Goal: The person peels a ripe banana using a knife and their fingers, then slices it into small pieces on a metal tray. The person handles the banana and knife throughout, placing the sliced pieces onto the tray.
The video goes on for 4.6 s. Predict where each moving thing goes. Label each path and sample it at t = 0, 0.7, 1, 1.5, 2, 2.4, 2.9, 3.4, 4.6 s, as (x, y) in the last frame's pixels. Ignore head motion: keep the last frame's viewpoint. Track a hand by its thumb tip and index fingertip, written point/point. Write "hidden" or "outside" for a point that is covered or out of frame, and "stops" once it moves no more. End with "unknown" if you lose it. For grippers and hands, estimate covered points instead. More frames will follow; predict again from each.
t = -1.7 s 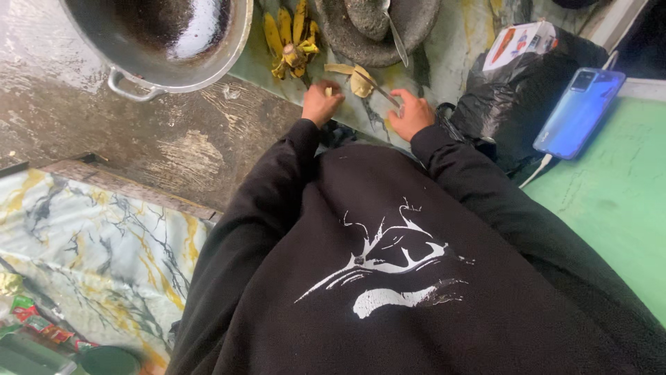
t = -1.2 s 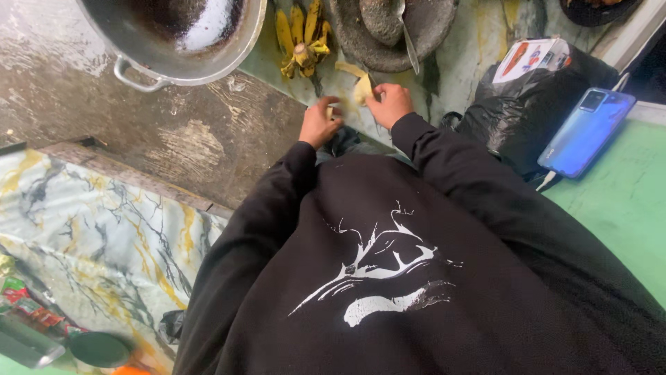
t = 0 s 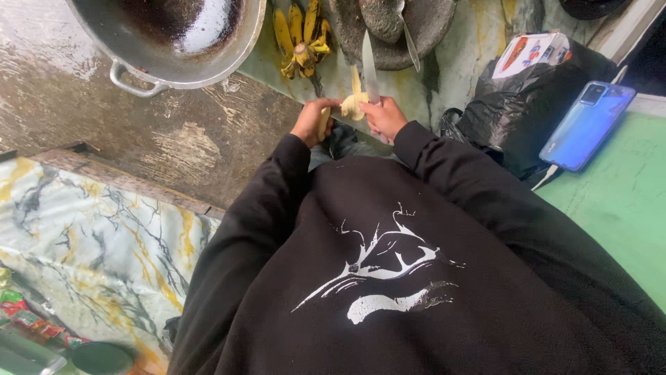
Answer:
kitchen knife: (370, 75) (363, 76) (362, 65) (357, 56) (337, 42) (317, 14) outside outside (306, 94)
peeled banana: (324, 122) (321, 130) (314, 130) (306, 103) (293, 94) (208, 51) hidden hidden (279, 98)
banana peel: (354, 103) (349, 112) (347, 106) (346, 104) (330, 95) (258, 39) hidden hidden hidden
left hand: (334, 100)/(340, 107) (330, 104)/(350, 94) (324, 110)/(339, 87) (329, 98)/(331, 91) (318, 95)/(309, 90) (225, 38)/(212, 36) unknown
right hand: (358, 103)/(362, 113) (356, 115)/(353, 118) (355, 109)/(357, 116) (354, 103)/(358, 113) (343, 90)/(348, 94) (317, 68)/(300, 72) (316, 55)/(302, 57) (317, 58)/(303, 44) (338, 133)/(326, 84)

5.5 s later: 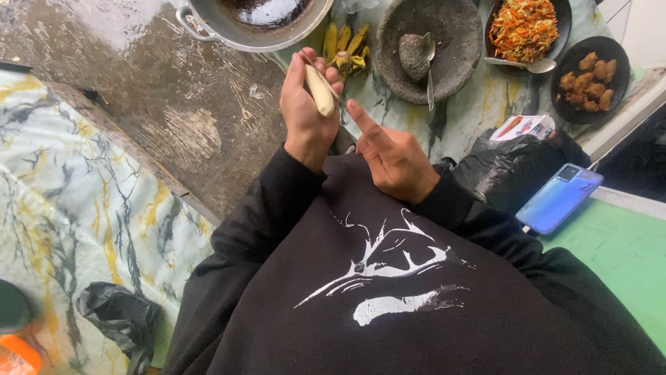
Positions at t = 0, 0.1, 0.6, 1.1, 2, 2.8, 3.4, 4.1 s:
kitchen knife: (335, 94) (339, 101) (342, 122) (332, 104) (340, 92) (351, 76) (357, 83) (358, 84)
peeled banana: (319, 91) (320, 87) (317, 88) (326, 87) (326, 77) (337, 87) (340, 86) (334, 85)
left hand: (293, 53)/(310, 52) (295, 53)/(312, 46) (296, 60)/(314, 59) (298, 54)/(336, 62) (297, 49)/(328, 39) (328, 69)/(349, 59) (334, 71)/(349, 65) (330, 69)/(344, 56)
right hand: (361, 143)/(352, 99) (360, 142)/(351, 99) (358, 142)/(347, 101) (356, 147)/(347, 106) (364, 144)/(361, 104) (373, 130)/(370, 87) stops

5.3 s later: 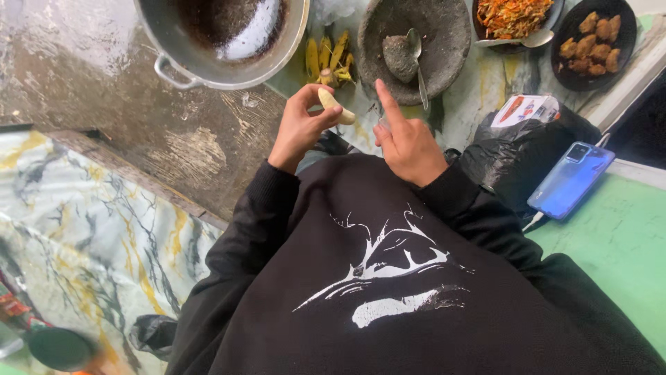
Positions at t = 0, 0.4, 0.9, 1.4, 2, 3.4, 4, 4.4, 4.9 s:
kitchen knife: (373, 104) (358, 79) (341, 78) (343, 85) (332, 75) (469, 101) (465, 97) (476, 75) (480, 31)
peeled banana: (335, 106) (329, 99) (333, 91) (336, 91) (333, 91) outside outside outside (297, 65)
rectangular metal tray: hidden hidden hidden hidden hidden outside outside outside (391, 16)
metal spoon: hidden hidden hidden hidden hidden outside outside outside (362, 37)
stone mortar with pestle: (414, 47) (414, 47) (414, 47) (414, 47) (414, 47) (414, 47) (414, 47) (434, 47) hidden
left hand: (339, 107)/(333, 91) (328, 98)/(332, 80) (335, 94)/(338, 74) (346, 93)/(343, 83) (344, 88)/(341, 86) outside outside outside (317, 59)/(321, 39)
right hand: (377, 128)/(383, 77) (374, 124)/(377, 78) (360, 128)/(355, 87) (362, 135)/(357, 92) (359, 138)/(353, 94) (442, 113)/(443, 109) (434, 110)/(443, 105) (444, 85)/(456, 78) (470, 21)/(468, 21)

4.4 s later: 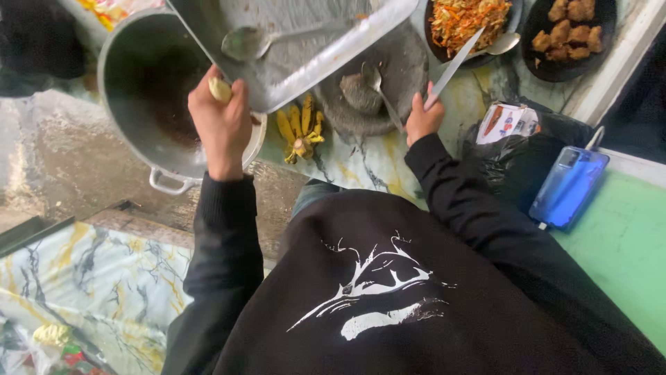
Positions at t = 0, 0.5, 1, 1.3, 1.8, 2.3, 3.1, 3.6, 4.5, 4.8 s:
kitchen knife: (450, 73) (438, 27) (451, 96) (361, 172) (356, 160) (349, 154) (384, 169) (387, 165) (405, 151) (404, 152)
peeled banana: (220, 90) (220, 172) (286, 197) (315, 193) (314, 181) (289, 204) (317, 188) (325, 186) (329, 185) (330, 181)
rectangular metal tray: (291, 36) (292, 97) (341, 147) (364, 161) (363, 143) (367, 147) (364, 155) (357, 158) stops
metal spoon: (276, 37) (274, 121) (326, 174) (342, 176) (345, 161) (345, 164) (375, 167) (378, 165) (389, 164) (387, 168)
left hand: (237, 81)/(240, 72) (237, 160)/(237, 139) (294, 195)/(289, 173) (319, 193)/(313, 171) (322, 183)/(314, 167) (300, 202)/(296, 195) (320, 194)/(319, 179) (327, 190)/(326, 179) (333, 193)/(329, 175) (335, 189)/(330, 172)
right hand: (416, 94)/(430, 81) (423, 22)/(422, 21) (421, 102)/(422, 117) (360, 179)/(364, 177) (366, 178)/(370, 168) (361, 170)/(367, 164) (390, 184)/(399, 179) (393, 184)/(401, 179) (403, 175)/(407, 174) (399, 172)/(406, 175)

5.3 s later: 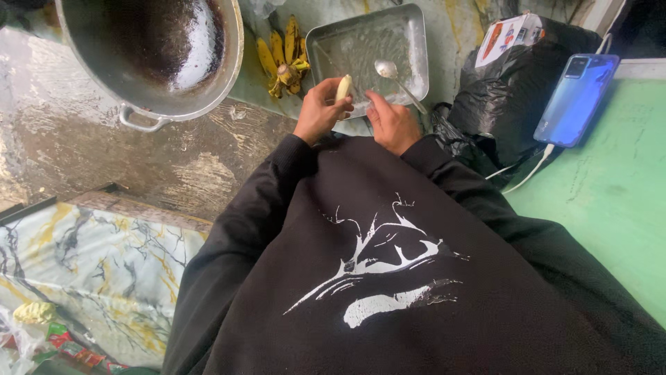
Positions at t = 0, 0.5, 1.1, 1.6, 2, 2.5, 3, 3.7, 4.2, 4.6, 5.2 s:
kitchen knife: (352, 87) (352, 88) (353, 90) (347, 72) (340, 62) (338, 62) (332, 59) (331, 61) (335, 60) (343, 54) (325, 58)
peeled banana: (343, 90) (343, 88) (344, 88) (340, 85) (338, 71) (338, 70) (337, 70) (336, 72) (337, 69) (331, 62) (324, 52)
left hand: (349, 97)/(348, 83) (348, 97)/(349, 80) (348, 97)/(348, 81) (342, 83)/(341, 73) (336, 67)/(341, 53) (336, 66)/(341, 53) (347, 68)/(345, 57) (345, 68)/(345, 59) (335, 62)/(345, 52) (312, 43)/(322, 32) (295, 22)/(317, 22)
right hand: (367, 108)/(366, 90) (367, 109)/(370, 102) (367, 109)/(369, 100) (368, 108)/(367, 88) (365, 113)/(360, 75) (365, 113)/(359, 75) (365, 115)/(357, 75) (364, 115)/(354, 75) (363, 110)/(358, 72) (367, 105)/(365, 65) (361, 118)/(353, 79)

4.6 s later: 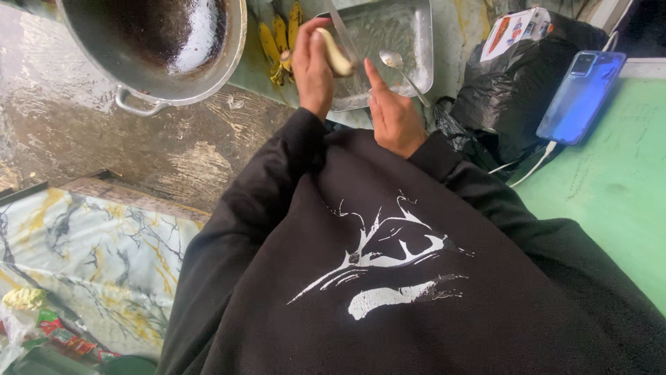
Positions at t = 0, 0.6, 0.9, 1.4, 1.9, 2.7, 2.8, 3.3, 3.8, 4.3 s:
kitchen knife: (349, 44) (331, 46) (330, 45) (328, 48) (330, 50) (329, 45) (328, 48) (330, 48) (323, 49) (330, 42)
peeled banana: (335, 53) (329, 42) (329, 41) (328, 38) (331, 41) (330, 46) (325, 47) (338, 45) (331, 47) (339, 52)
left hand: (316, 32)/(326, 22) (300, 10)/(323, 11) (297, 7)/(322, 10) (293, 3)/(322, 10) (302, 10)/(329, 12) (301, 17)/(325, 19) (295, 12)/(316, 14) (320, 13)/(347, 19) (318, 14)/(336, 25) (326, 18)/(350, 30)
right hand: (371, 97)/(371, 56) (365, 110)/(360, 69) (365, 107)/(360, 70) (366, 106)/(362, 75) (365, 106)/(357, 71) (359, 99)/(351, 56) (359, 102)/(349, 61) (365, 103)/(354, 65) (370, 104)/(352, 67) (368, 97)/(355, 60)

